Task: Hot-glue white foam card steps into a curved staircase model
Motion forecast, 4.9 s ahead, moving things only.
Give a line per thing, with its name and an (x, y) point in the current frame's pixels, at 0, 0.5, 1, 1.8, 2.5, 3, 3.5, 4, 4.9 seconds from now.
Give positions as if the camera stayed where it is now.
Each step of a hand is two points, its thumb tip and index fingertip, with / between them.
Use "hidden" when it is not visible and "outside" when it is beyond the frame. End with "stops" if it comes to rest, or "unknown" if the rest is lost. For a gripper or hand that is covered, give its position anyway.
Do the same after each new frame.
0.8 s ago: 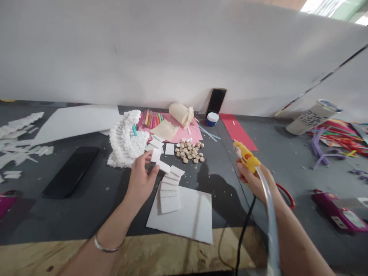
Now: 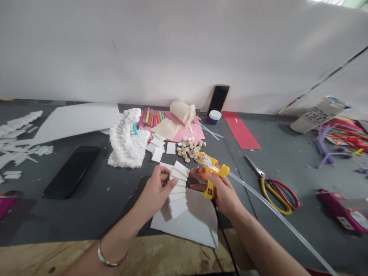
white foam card staircase: (178, 189) (182, 185) (181, 183) (176, 178) (180, 183) (179, 182) (181, 184) (177, 180) (176, 178)
yellow hot glue gun: (213, 170) (217, 180) (211, 186) (213, 186) (213, 185) (211, 187) (211, 187) (215, 184) (221, 183)
left hand: (177, 178)/(171, 175) (180, 178)/(180, 173) (179, 180)/(180, 174) (175, 177)/(175, 170) (179, 180)/(178, 174) (178, 180)/(178, 173) (180, 180)/(179, 173) (174, 176)/(175, 169) (173, 175)/(173, 166)
right hand: (205, 171)/(200, 173) (207, 185)/(203, 192) (201, 196)/(204, 200) (204, 196)/(211, 203) (203, 195)/(212, 202) (202, 196)/(212, 203) (200, 197)/(210, 203) (205, 192)/(216, 204) (207, 192)/(216, 202)

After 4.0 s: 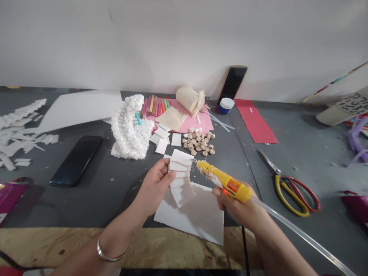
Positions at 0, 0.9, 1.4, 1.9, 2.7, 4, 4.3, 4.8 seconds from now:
white foam card staircase: (181, 178) (180, 176) (180, 176) (164, 165) (164, 170) (185, 185) stops
yellow hot glue gun: (225, 182) (232, 182) (241, 167) (252, 157) stops
small white foam card: (167, 157) (167, 157) (167, 157) (167, 157) (176, 160) (196, 161) stops
left hand: (178, 170)/(179, 162) (177, 169)/(177, 159) (177, 168)/(177, 161) (161, 158)/(164, 150) (160, 162)/(163, 152) (182, 175)/(186, 166) stops
right hand: (212, 189)/(223, 202) (214, 189)/(223, 199) (227, 169)/(232, 190) (243, 160)/(244, 168) (178, 163)/(177, 159) (201, 162)/(205, 166) stops

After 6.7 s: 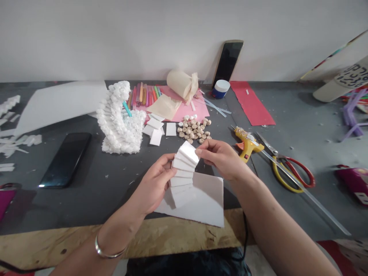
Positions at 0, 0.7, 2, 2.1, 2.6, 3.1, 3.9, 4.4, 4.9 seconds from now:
white foam card staircase: (183, 175) (182, 179) (182, 177) (182, 177) (182, 177) (183, 177) (180, 180) stops
small white foam card: (189, 151) (190, 155) (190, 153) (190, 154) (190, 153) (190, 153) (190, 158) stops
small white foam card: (156, 137) (156, 137) (156, 137) (156, 137) (156, 137) (156, 137) (156, 137) (156, 137) (172, 122)
left hand: (179, 167)/(182, 157) (180, 170)/(184, 159) (179, 168)/(182, 157) (180, 168)/(182, 157) (180, 168)/(182, 157) (179, 168)/(181, 157) (179, 165)/(181, 162) (180, 166)/(180, 166) (180, 165)/(180, 164)
right hand: (195, 151)/(200, 155) (188, 155)/(194, 161) (193, 149)/(198, 154) (192, 150)/(198, 154) (192, 150)/(199, 155) (192, 150)/(199, 154) (204, 141)/(202, 141) (160, 139)/(141, 136) (170, 128)/(175, 125)

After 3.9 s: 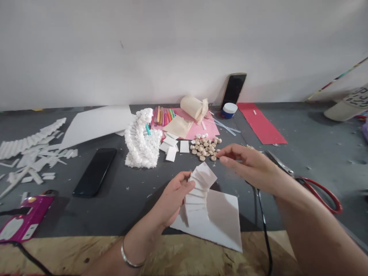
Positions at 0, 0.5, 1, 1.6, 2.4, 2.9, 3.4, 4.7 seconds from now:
yellow hot glue gun: (262, 161) (262, 161) (262, 161) (262, 161) (256, 158) (289, 148) hidden (234, 188)
small white foam card: (206, 173) (205, 175) (206, 174) (201, 172) (201, 172) (201, 171) stops
small white foam card: (171, 154) (171, 154) (188, 139) (220, 176) (216, 181) stops
right hand: (219, 158)/(217, 158) (177, 154)/(161, 151) (186, 144)/(191, 142) (228, 174)/(225, 169) (257, 174)/(253, 168) (269, 173)/(269, 163) unknown

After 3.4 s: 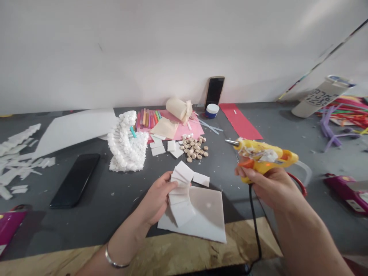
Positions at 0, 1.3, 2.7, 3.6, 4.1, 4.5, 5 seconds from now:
white foam card staircase: (181, 193) (180, 196) (180, 194) (180, 191) (179, 191) (180, 191) (179, 185)
yellow hot glue gun: hidden (213, 184) (215, 183) (223, 189) (235, 163) (225, 152) (223, 149)
small white foam card: (185, 170) (184, 169) (184, 169) (184, 169) (183, 170) (182, 168) (179, 163)
left hand: (183, 180)/(184, 176) (182, 181)/(185, 176) (181, 180)/(183, 176) (179, 178)/(180, 174) (179, 179)/(181, 176) (178, 177)/(181, 174) (179, 172)/(180, 167)

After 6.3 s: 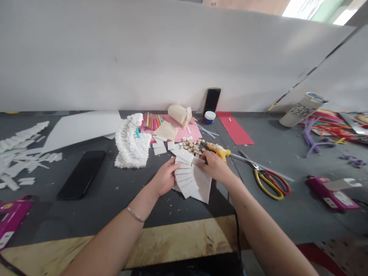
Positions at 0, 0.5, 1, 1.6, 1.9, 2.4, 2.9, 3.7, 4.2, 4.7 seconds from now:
small white foam card: (198, 161) (197, 152) (193, 154) stops
right hand: (200, 162)/(201, 161) (201, 153)/(202, 155) (198, 155)/(202, 160) stops

